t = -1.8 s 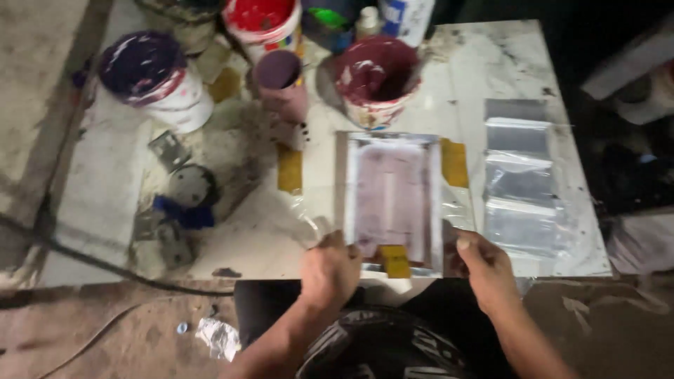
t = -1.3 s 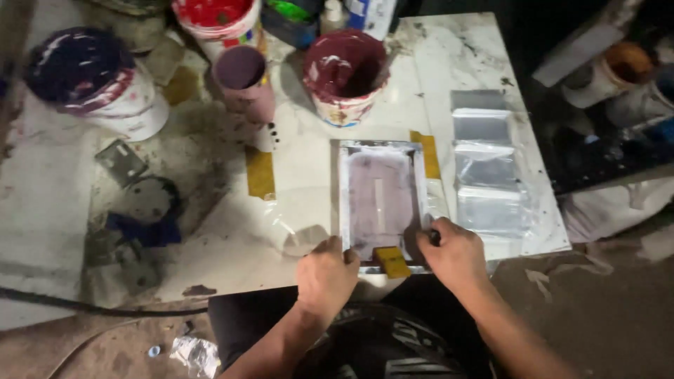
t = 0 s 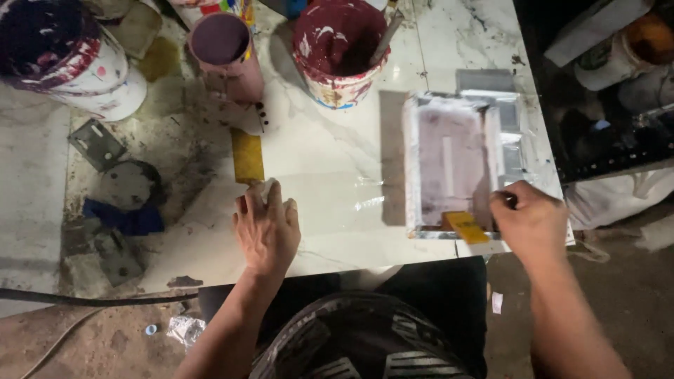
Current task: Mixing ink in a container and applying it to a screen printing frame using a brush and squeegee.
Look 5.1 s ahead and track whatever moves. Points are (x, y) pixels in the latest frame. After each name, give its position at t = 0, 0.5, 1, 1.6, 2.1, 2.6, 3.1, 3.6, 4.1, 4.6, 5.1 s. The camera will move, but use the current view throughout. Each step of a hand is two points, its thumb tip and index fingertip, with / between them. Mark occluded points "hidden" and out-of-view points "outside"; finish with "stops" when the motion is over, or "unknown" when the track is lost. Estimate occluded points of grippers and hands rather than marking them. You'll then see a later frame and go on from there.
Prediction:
metal screen printing frame: (453, 166) (482, 142) (478, 130) (478, 119) (486, 113) (497, 109) (505, 104) (450, 140) (422, 156) (374, 184) (386, 179)
clear plastic sheet: (337, 208) (346, 203) (350, 199) (334, 183) (332, 183) (339, 184) (341, 184) (328, 186) (322, 185) (315, 182) (315, 182)
left hand: (287, 203)/(277, 184) (263, 189)/(258, 184) (257, 188)/(253, 191) (236, 188)/(241, 183) (406, 225)/(393, 180) (430, 231)/(422, 184) (451, 226)/(440, 175) (255, 181)/(243, 161) (238, 171)/(236, 169) (333, 222)/(326, 217) (350, 217)/(341, 222)
right hand: (501, 195)/(502, 199) (527, 174)/(533, 178) (527, 158)/(531, 164) (526, 142)/(535, 147) (536, 141)/(541, 144) (547, 142)/(550, 147) (555, 141)/(558, 145) (501, 166)/(506, 168) (472, 181)/(481, 185) (417, 210)/(427, 210) (428, 200)/(436, 201)

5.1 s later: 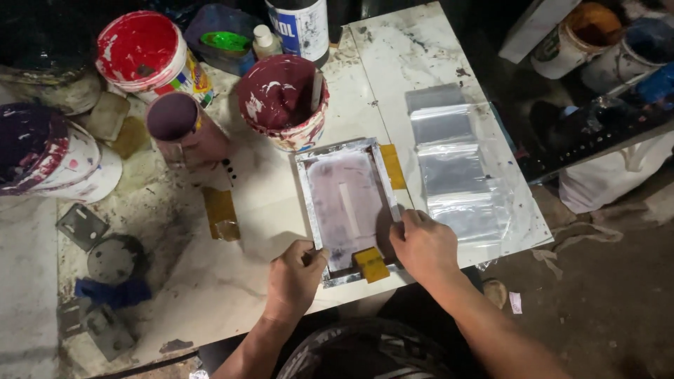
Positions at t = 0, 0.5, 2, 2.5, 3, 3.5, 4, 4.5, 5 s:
long ink-stained mixing brush: (317, 91) (317, 91) (317, 91) (317, 91) (314, 88) (306, 97) (337, 88) (352, 99) (351, 99)
left hand: (324, 254)/(316, 260) (327, 253)/(319, 258) (338, 253)/(326, 247) (319, 236)/(301, 213) (288, 173)/(254, 149) (308, 152)/(252, 123) (287, 212)/(250, 183) (278, 284)/(255, 261) (275, 298)/(257, 278)
right hand: (397, 224)/(405, 223) (399, 223)/(405, 214) (404, 224)/(411, 226) (400, 223)/(421, 226) (308, 92)/(318, 71) (308, 97)/(305, 97) (371, 70)/(367, 71) (392, 98)/(386, 94) (394, 100)/(393, 100)

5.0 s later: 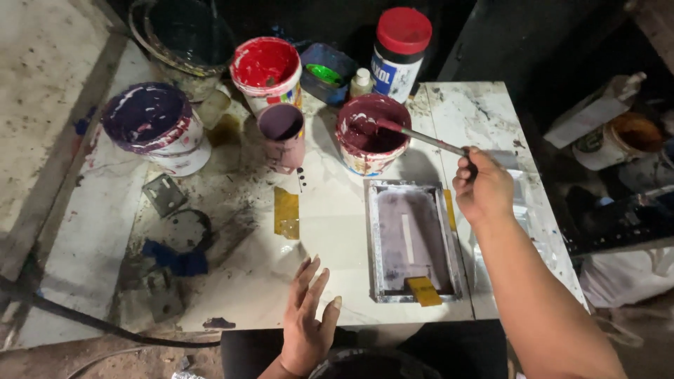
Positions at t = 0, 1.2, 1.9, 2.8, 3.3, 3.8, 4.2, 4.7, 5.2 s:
long ink-stained mixing brush: (432, 141) (440, 142) (454, 225) (457, 227) (457, 223) (454, 228) (430, 147) (412, 127) (412, 127)
left hand: (334, 297)/(327, 273) (336, 300)/(333, 278) (341, 309)/(341, 288) (346, 310)/(345, 288) (347, 312)/(345, 290) (348, 312)/(346, 290) (345, 307)/(344, 285) (346, 305)/(344, 283) (381, 293)/(370, 257)
right hand: (470, 150)/(469, 150) (480, 166)/(474, 171) (496, 239)/(496, 242) (492, 234)/(489, 233) (503, 238)/(498, 235) (504, 240)/(499, 241) (479, 161)/(475, 160) (439, 149)/(447, 135) (422, 311)/(428, 287)

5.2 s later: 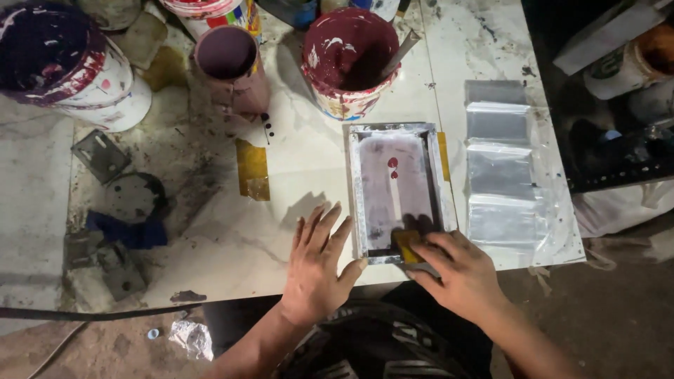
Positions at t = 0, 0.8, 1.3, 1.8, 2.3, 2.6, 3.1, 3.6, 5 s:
small yellow squeegee: (409, 245) (406, 203) (396, 147) (394, 152) (392, 164) (393, 178) (397, 212) (402, 224) (397, 222)
left hand: (364, 258)/(351, 219) (384, 268)/(362, 205) (380, 258)/(361, 200) (387, 265)/(364, 202) stops
right hand: (409, 271)/(416, 246) (415, 208)/(416, 200) (399, 150)/(405, 143) (398, 152)/(404, 151) (399, 165)/(411, 167) (398, 178)/(412, 183) (409, 214)/(419, 219) (417, 224)/(416, 224) (409, 217)/(412, 219)

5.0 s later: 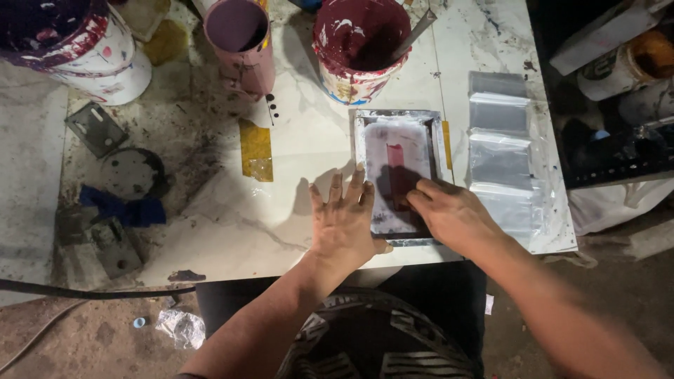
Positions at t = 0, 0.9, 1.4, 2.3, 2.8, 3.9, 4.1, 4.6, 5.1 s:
small yellow squeegee: (404, 204) (399, 141) (405, 190) (406, 154) (398, 161) (401, 198) (401, 198) (402, 202) (404, 209)
left hand: (386, 248)/(370, 188) (384, 247)/(370, 186) (385, 247)/(370, 186) (385, 249)/(370, 187) (384, 247)/(370, 186) (366, 208)/(367, 200) (358, 203)/(365, 202) (375, 241)/(370, 189) (369, 239)/(366, 190)
right hand: (415, 200)/(417, 203) (404, 142)/(413, 146) (410, 190)/(417, 193) (414, 156)/(418, 149) (402, 164)/(407, 164) (417, 199)/(418, 202) (415, 198)/(416, 201) (418, 206)/(419, 209) (423, 214)/(420, 214)

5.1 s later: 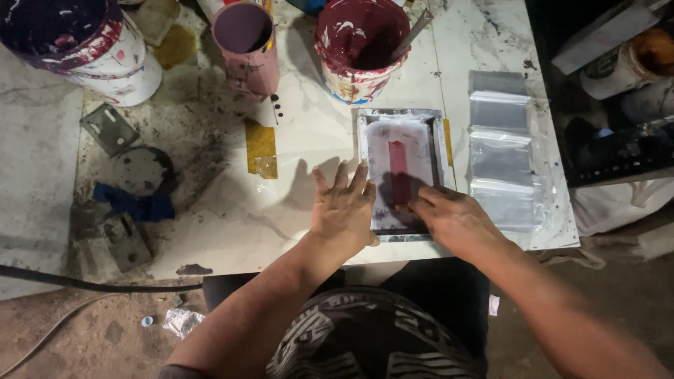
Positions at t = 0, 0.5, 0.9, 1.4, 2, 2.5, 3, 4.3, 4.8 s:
small yellow squeegee: (404, 207) (398, 145) (399, 163) (406, 206) (398, 143) (405, 200) (407, 203) stops
right hand: (424, 212)/(421, 212) (404, 144)/(411, 145) (406, 164)/(412, 169) (422, 215)/(421, 218) (406, 145)/(409, 145) (421, 206)/(417, 206) (421, 194)/(414, 194) (421, 213)/(420, 216) (421, 213)/(419, 213)

